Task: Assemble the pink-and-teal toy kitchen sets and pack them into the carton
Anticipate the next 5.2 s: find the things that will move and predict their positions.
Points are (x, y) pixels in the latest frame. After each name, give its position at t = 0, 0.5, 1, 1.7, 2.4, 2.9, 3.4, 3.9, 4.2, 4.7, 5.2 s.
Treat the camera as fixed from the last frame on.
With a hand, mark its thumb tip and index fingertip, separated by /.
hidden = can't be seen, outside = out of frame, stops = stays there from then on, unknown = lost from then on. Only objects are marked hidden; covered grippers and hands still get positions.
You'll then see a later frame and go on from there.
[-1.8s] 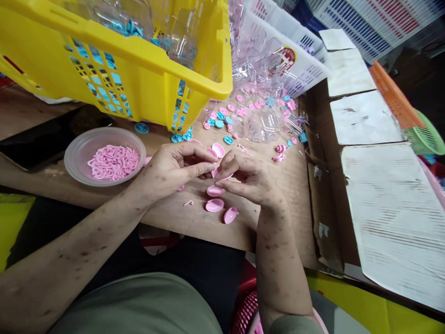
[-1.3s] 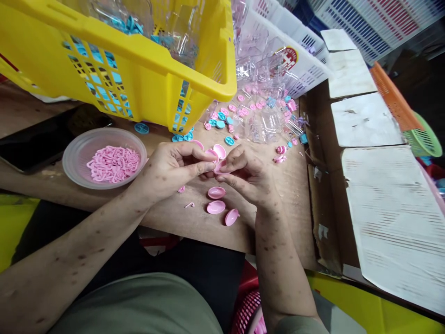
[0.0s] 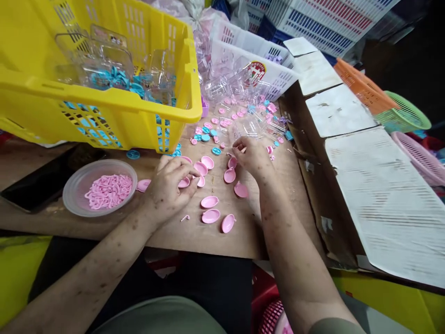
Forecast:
pink oval shell: (200, 169) (200, 171) (203, 174) (202, 171) (201, 170) (207, 172) (206, 178) (242, 154) (238, 167) hidden hidden
pink oval shell: (210, 201) (210, 201) (210, 201) (210, 201) (210, 201) (210, 201) (210, 201) (210, 201) (210, 201) (208, 201) (206, 184)
left hand: (197, 178)/(200, 177) (201, 180)/(202, 181) (198, 181)/(206, 182) (200, 182)/(212, 181) (195, 183)/(209, 179) (202, 184)/(213, 182) (197, 192)/(215, 188) (208, 193)/(212, 183) (200, 178)/(207, 170) (107, 192)/(109, 186) (118, 190)/(119, 188)
right hand: (233, 152)/(230, 152) (232, 157)/(227, 152) (220, 154)/(216, 151) (209, 168)/(215, 167) (202, 172)/(208, 173) (214, 172)/(212, 172) (215, 176)/(217, 179) (241, 151)/(243, 154) (239, 161)/(238, 158) (202, 194)/(204, 195) (201, 178)/(201, 180)

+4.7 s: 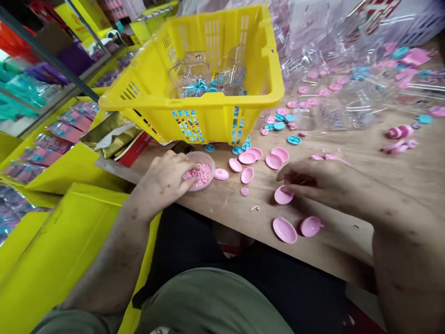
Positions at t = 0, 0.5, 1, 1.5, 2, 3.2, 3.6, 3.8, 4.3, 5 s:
pink oval shell: (284, 195) (283, 175) (290, 173) (286, 165) (280, 191) (276, 193) (276, 198) (277, 199) (321, 160) (351, 161)
left hand: (197, 175)/(197, 170) (202, 174)/(202, 173) (197, 169)/(200, 168) (192, 164)/(199, 166) (241, 170)/(252, 173) (266, 185)/(264, 183) (263, 190)/(266, 190) (267, 197)/(269, 194) unknown
right hand: (278, 186)/(280, 188) (279, 167)/(276, 171) (284, 167)/(275, 168) (279, 180)/(271, 162) (277, 208)/(278, 202) (273, 207)/(274, 204) (278, 213)/(269, 208) (281, 214)/(272, 208) (307, 167)/(302, 165) (275, 182)/(269, 173)

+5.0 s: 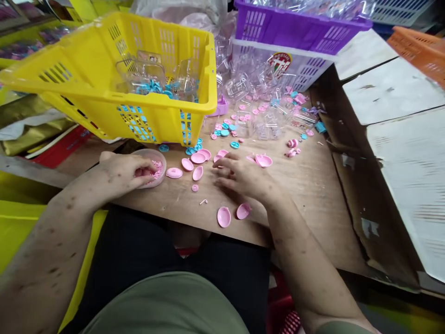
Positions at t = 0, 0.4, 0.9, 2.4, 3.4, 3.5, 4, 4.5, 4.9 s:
pink oval shell: (222, 154) (222, 154) (222, 154) (222, 154) (229, 148) (225, 153) (211, 175) (212, 185) (210, 192)
pink oval shell: (218, 160) (225, 158) (205, 169) (200, 183) hidden hidden hidden hidden hidden
left hand: (153, 175)/(157, 172) (155, 173)/(152, 175) (148, 160)/(155, 158) (195, 180)/(193, 187) unknown
right hand: (219, 178)/(214, 170) (224, 167)/(223, 166) (207, 174)/(203, 174) (201, 190)/(199, 191) (229, 151)/(226, 153) (225, 158)/(224, 159) (208, 178)/(208, 175) (211, 199)/(217, 194) (211, 206)/(217, 200)

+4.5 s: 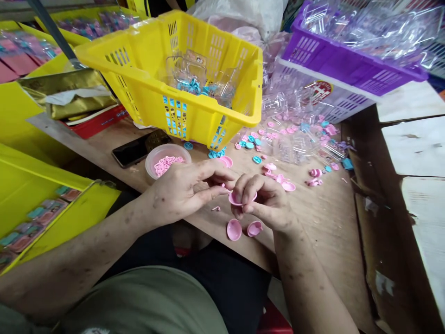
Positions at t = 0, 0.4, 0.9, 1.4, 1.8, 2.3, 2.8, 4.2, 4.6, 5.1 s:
pink oval shell: (242, 199) (240, 206) (246, 204) (247, 205) (267, 174) hidden hidden hidden hidden hidden
pink oval shell: (234, 229) (234, 229) (234, 229) (234, 229) (234, 229) (238, 228) (241, 192) (237, 191) (238, 191) (244, 189)
small pink hook: (216, 209) (216, 209) (216, 209) (216, 209) (216, 209) (222, 199) (230, 184) (228, 187) (230, 187) (235, 186)
left hand: (228, 190)/(237, 183) (230, 200)/(231, 189) (234, 200)/(240, 206) (241, 206)/(226, 186) (216, 178)/(216, 172) (216, 208)/(212, 213) (230, 187)/(233, 187) (222, 187)/(232, 182) (225, 185)/(232, 182) (230, 184)/(236, 178)
right hand: (240, 212)/(246, 208) (240, 220)/(246, 215) (242, 213)/(249, 212) (243, 215)/(250, 213) (252, 173)/(255, 172) (237, 225)/(243, 225) (230, 193)/(230, 195) (230, 189)/(228, 196) (232, 190)/(229, 198) (236, 190)/(235, 197)

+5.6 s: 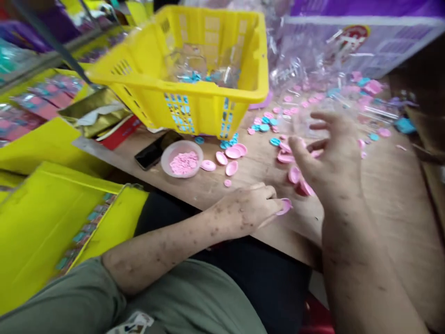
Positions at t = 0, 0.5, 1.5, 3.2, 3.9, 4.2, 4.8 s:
pink oval shell: (284, 206) (254, 162) (245, 178) (264, 165) hidden hidden hidden
pink oval shell: (232, 168) (232, 168) (232, 168) (232, 168) (242, 165) (245, 163) (240, 174)
left hand: (281, 211)/(279, 209) (199, 158)/(206, 150) (230, 174)/(243, 172) (183, 161)/(190, 157) (185, 161)/(190, 156) (184, 155)/(195, 152) (205, 152)/(209, 151)

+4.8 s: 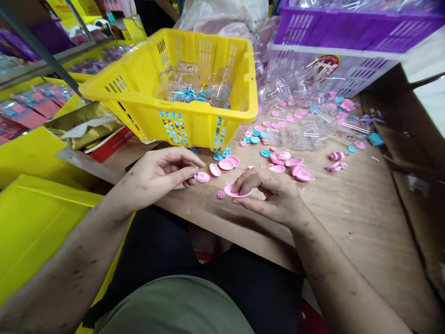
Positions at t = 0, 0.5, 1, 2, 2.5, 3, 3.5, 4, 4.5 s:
pink oval shell: (236, 190) (236, 198) (235, 202) (238, 204) (272, 174) hidden hidden hidden hidden
pink oval shell: (215, 169) (215, 169) (215, 169) (215, 169) (215, 169) (222, 173) (223, 183) (227, 190) (228, 189)
left hand: (202, 169)/(205, 167) (224, 189)/(222, 192) (234, 190)/(227, 179) unknown
right hand: (233, 200)/(242, 200) (232, 209)/(239, 207) (234, 215)/(237, 211) (234, 216)/(239, 211) (257, 176)/(261, 174) (225, 187)/(219, 182) (226, 189)/(221, 186) (226, 195)/(223, 196) (227, 192)/(225, 194)

